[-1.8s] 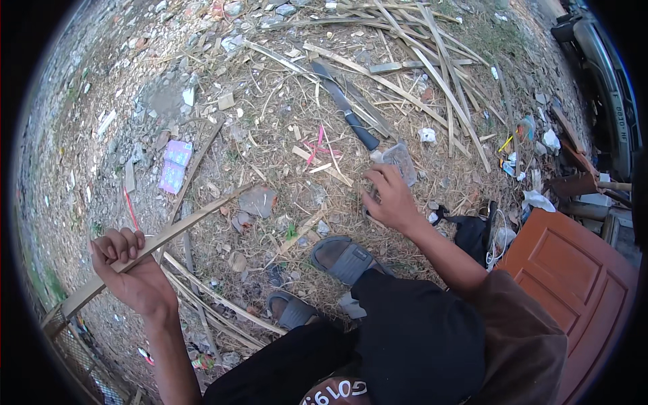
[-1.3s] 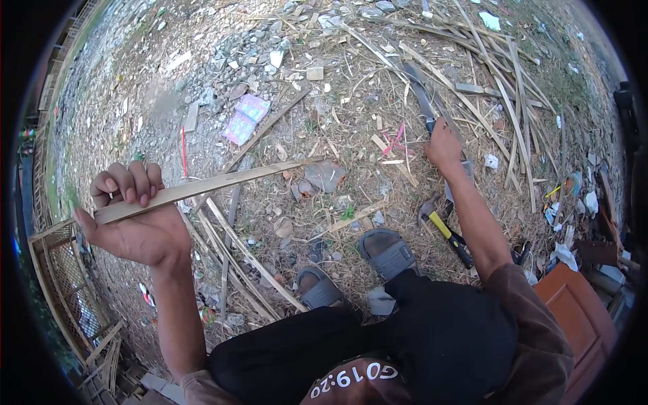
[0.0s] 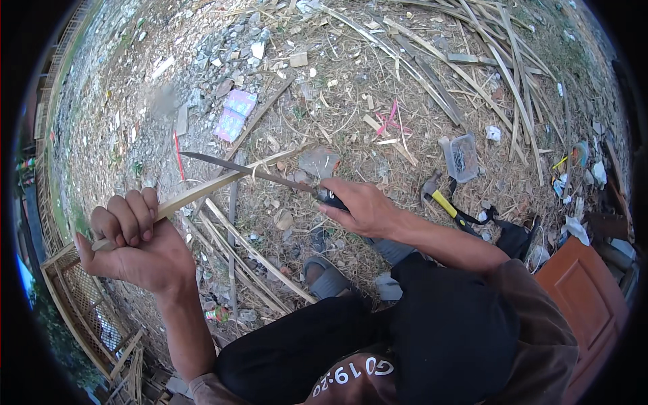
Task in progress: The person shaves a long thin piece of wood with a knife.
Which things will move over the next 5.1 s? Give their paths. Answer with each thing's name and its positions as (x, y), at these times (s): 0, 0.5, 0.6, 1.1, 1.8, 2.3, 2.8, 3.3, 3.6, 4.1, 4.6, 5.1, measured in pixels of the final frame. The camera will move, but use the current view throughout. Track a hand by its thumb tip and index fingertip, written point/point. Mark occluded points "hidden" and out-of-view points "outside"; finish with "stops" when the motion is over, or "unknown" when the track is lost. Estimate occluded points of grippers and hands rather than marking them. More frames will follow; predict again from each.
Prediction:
long bamboo strip: (206, 188) (215, 186) (214, 189) (219, 194) (242, 207) (252, 214) (247, 213) (244, 205) (243, 202) (247, 203) (261, 214) (264, 206)
large black-handled knife: (271, 177) (302, 150) (292, 158) (274, 153) (263, 143) (308, 155) (295, 140) (308, 153) (294, 149) (301, 150) (318, 154) (285, 165)
left hand: (75, 233)/(118, 245) (83, 230)/(126, 243) (82, 242)/(126, 250) (90, 252)/(137, 259) (141, 316)/(176, 300) (178, 348)/(208, 313) (164, 338)/(199, 310) (152, 319)/(188, 297) (141, 303)/(181, 289) (145, 317)/(176, 292) (198, 358)/(206, 318) (181, 343)/(199, 307)
right hand: (324, 207)/(325, 183) (328, 177)/(335, 163) (322, 180)/(328, 165) (325, 195)/(330, 179) (328, 184)/(330, 157) (341, 184)/(348, 174) (331, 180)/(335, 165) (333, 185)/(339, 170) (327, 188)/(335, 175) (334, 179)/(335, 164) (340, 175)/(342, 162) (333, 184)/(332, 165)

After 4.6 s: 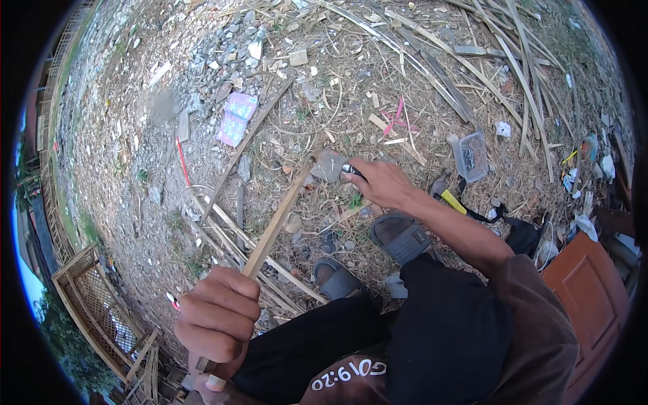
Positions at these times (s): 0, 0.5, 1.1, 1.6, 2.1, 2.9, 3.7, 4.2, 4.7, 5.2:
long bamboo strip: (265, 243) (267, 233) (227, 214) (210, 196) (214, 190) (210, 191) (215, 190) (213, 200) (213, 190) (211, 191)
large black-handled knife: (322, 160) (288, 177) (309, 152) (257, 172) (308, 152) (312, 151) (320, 138) (320, 154) (323, 152) (311, 158)
left hand: (218, 388)/(221, 342) (202, 377)/(213, 332) (109, 301)/(149, 298) (85, 250)/(117, 259) (81, 240)/(116, 251) (83, 237)/(117, 244) (82, 237)/(121, 243) (89, 245)/(126, 252) (87, 235)/(121, 241) (83, 235)/(120, 242)
right hand: (346, 180)/(348, 165) (339, 190)/(337, 171) (335, 183)/(337, 164) (315, 207)/(318, 183) (334, 177)/(340, 172) (335, 171)/(343, 168) (342, 163)/(351, 163) (347, 180)/(356, 175) (346, 177)/(357, 172) (335, 183)/(344, 177)

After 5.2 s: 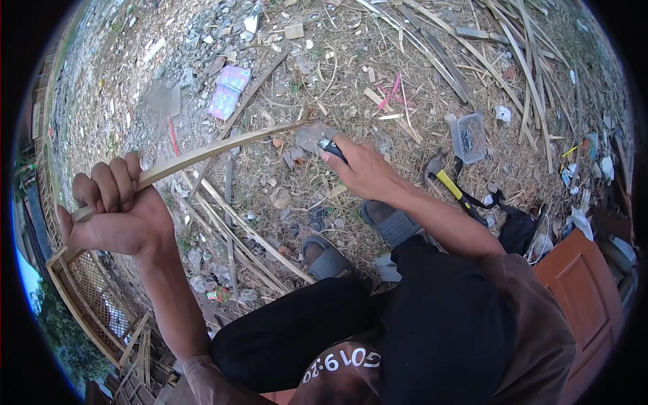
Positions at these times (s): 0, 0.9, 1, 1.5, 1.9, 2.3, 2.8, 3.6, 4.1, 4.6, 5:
long bamboo strip: (192, 157) (191, 159) (192, 157) (176, 159) (216, 114) (271, 88) (151, 156) (146, 135) (167, 157) (159, 152) (158, 161)
large black-handled knife: (302, 130) (292, 129) (317, 126) (347, 94) (401, 44) outside hidden (238, 91) (182, 153) (179, 143) (181, 149)
left hand: (62, 203)/(97, 210) (62, 205)/(96, 212) (65, 204)/(98, 213) (49, 263)/(67, 272) (72, 245)/(85, 250) (100, 204)/(112, 182) (50, 117)/(74, 49) (68, 107)/(77, 84) (96, 179)/(91, 153) (81, 193)/(61, 179) (58, 214)/(73, 194)
right hand: (326, 156)/(336, 152) (327, 160)/(336, 152) (346, 155)/(357, 148) (360, 126)/(363, 136) (387, 48)/(378, 55) outside (69, 132)/(95, 59) (288, 155)/(292, 121) (258, 214)/(259, 162) (259, 201)/(261, 159) (264, 200)/(266, 163)

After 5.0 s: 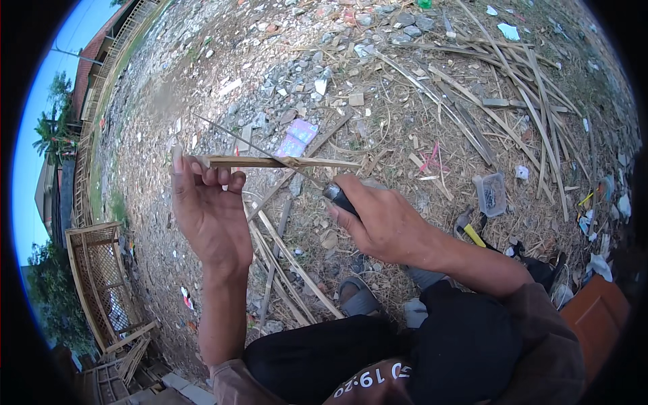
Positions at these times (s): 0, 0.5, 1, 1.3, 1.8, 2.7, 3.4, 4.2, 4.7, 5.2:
long bamboo strip: (275, 162) (267, 165) (276, 168) (271, 164) (285, 178) (261, 159) (270, 159) (256, 155) (262, 151) (265, 145)
large black-handled knife: (283, 164) (269, 148) (285, 161) (274, 134) (332, 176) (277, 154) (299, 153) (277, 136) (288, 155) (289, 136)
left hand: (174, 164)/(193, 159) (187, 162)/(205, 167) (194, 165)/(210, 171) (201, 161)/(217, 171) (209, 172)/(225, 183) (190, 160)/(202, 172) (189, 153)/(205, 168) (178, 146)/(197, 165) (176, 139)/(196, 163) (175, 132)/(196, 151)
right hand: (336, 211)/(342, 187) (327, 218)/(338, 190) (333, 205)/(335, 182) (330, 205)/(334, 172) (358, 197)/(370, 183) (326, 192)/(328, 165) (337, 183)/(344, 179) (323, 190)/(327, 166) (326, 184)/(340, 180) (326, 172)/(330, 164)

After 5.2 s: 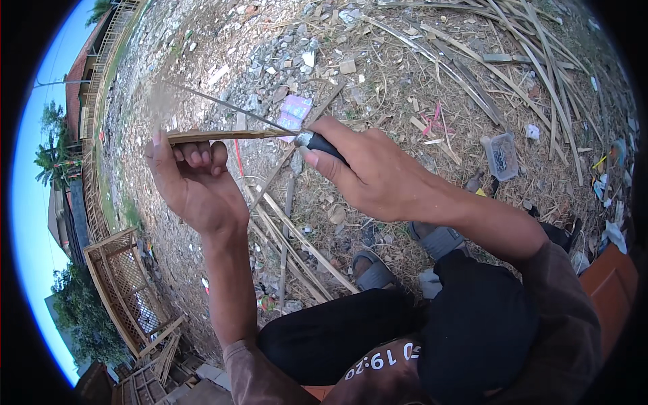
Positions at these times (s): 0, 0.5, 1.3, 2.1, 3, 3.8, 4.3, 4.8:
large black-handled knife: (265, 120) (273, 137) (273, 128) (281, 126) (234, 109) (283, 126) (288, 115) (348, 138)
left hand: (148, 142)/(173, 156) (153, 147)/(172, 163) (148, 142)/(168, 158) (148, 144)/(168, 158) (148, 130)/(173, 144) (150, 138)/(171, 148) (162, 126)/(182, 137) (157, 134)/(172, 119)
right hand: (309, 154)/(316, 143) (320, 168)/(329, 156) (308, 154)/(320, 150) (310, 151)/(322, 148) (288, 158)/(308, 150) (334, 159)/(345, 151) (332, 156)/(347, 155) (369, 154)/(380, 155)

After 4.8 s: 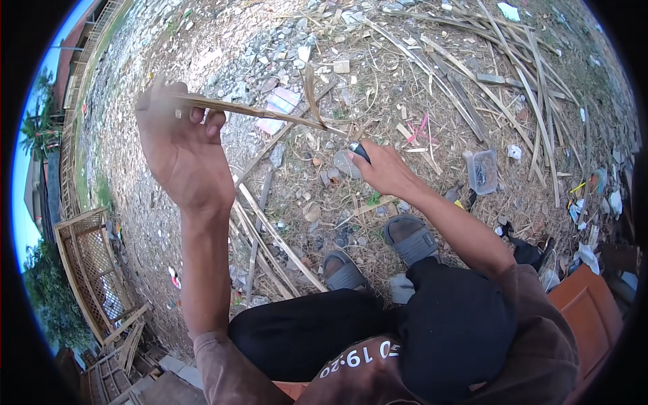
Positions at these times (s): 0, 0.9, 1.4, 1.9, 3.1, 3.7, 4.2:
long bamboo strip: (248, 110) (269, 114) (281, 127) (278, 127) (259, 146) (266, 153) (253, 152)
large black-handled knife: (336, 139) (310, 125) (354, 151) (349, 154) (346, 161) (319, 158) (352, 165)
left hand: (154, 103)/(172, 90) (160, 109)/(190, 104) (168, 114)/(196, 138) (151, 111)/(183, 134) (125, 139)/(145, 165) (130, 153)/(148, 174) (132, 146)/(152, 171)
right hand: (355, 157)/(365, 159) (355, 166)/(364, 162) (369, 170)/(378, 168) (364, 174)/(370, 172) (370, 186)/(375, 178) (347, 190)/(357, 183) (373, 187)/(381, 186)

